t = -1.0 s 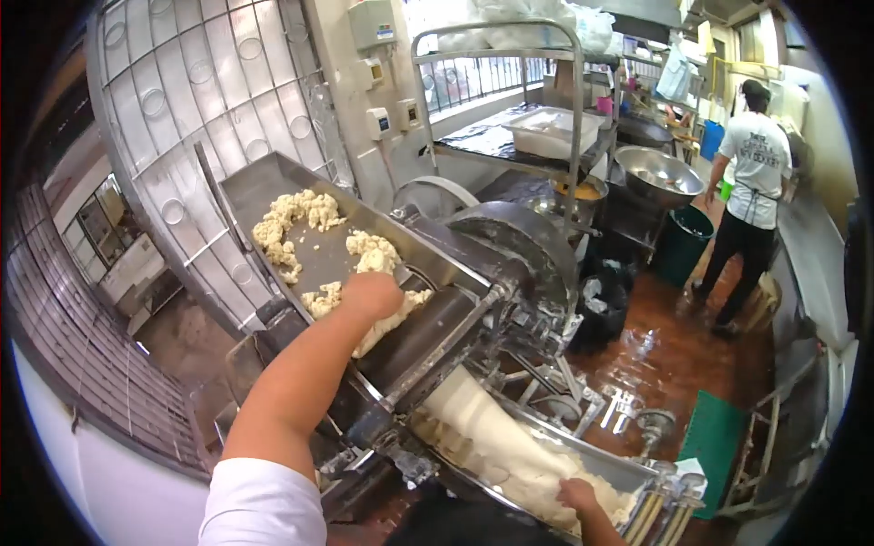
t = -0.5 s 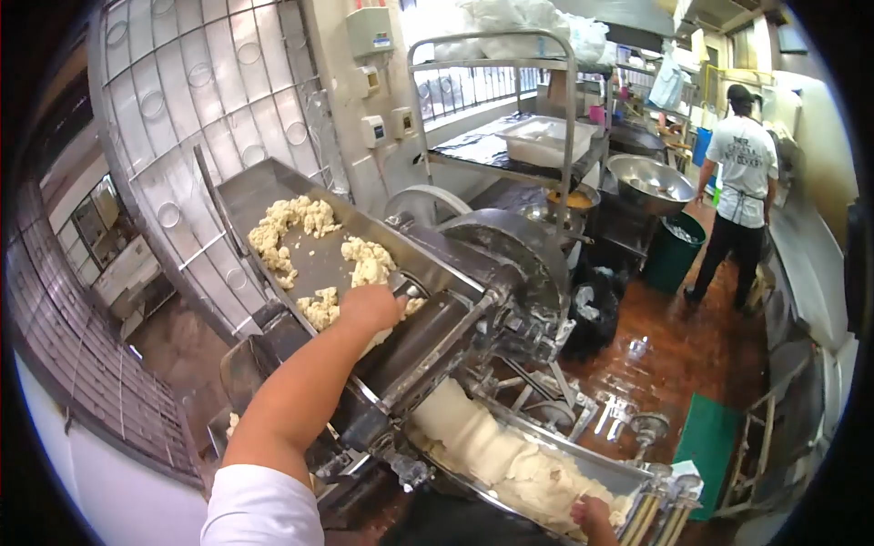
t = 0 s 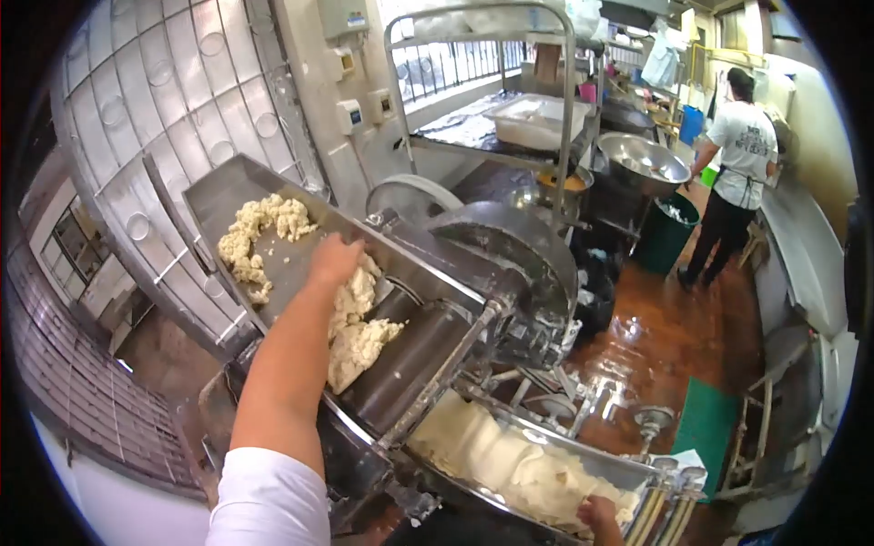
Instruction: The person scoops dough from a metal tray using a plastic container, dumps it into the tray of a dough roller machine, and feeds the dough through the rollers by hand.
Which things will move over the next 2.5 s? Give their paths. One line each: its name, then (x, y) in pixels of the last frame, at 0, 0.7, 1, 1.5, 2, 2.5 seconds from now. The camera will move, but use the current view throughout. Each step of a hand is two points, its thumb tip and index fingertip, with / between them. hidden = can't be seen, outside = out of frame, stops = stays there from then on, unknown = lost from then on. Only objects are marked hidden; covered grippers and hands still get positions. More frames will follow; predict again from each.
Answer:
crumbly dough lump: (354, 317) (380, 321) (373, 327) (370, 344) (374, 343) (381, 335)
flattened dough sheet: (513, 464) (511, 463) (512, 462) (521, 451) (514, 442) (526, 453)
left hand: (360, 245)/(343, 246) (407, 283)/(395, 276) (405, 289)/(387, 293) (417, 305)/(404, 310) (422, 300)/(407, 306) (420, 294)/(405, 301)
right hand: (592, 496)/(588, 499) (590, 488)/(589, 492) (584, 468)/(589, 465) (451, 384)/(432, 386) (442, 351)/(413, 346) (491, 382)/(459, 377)

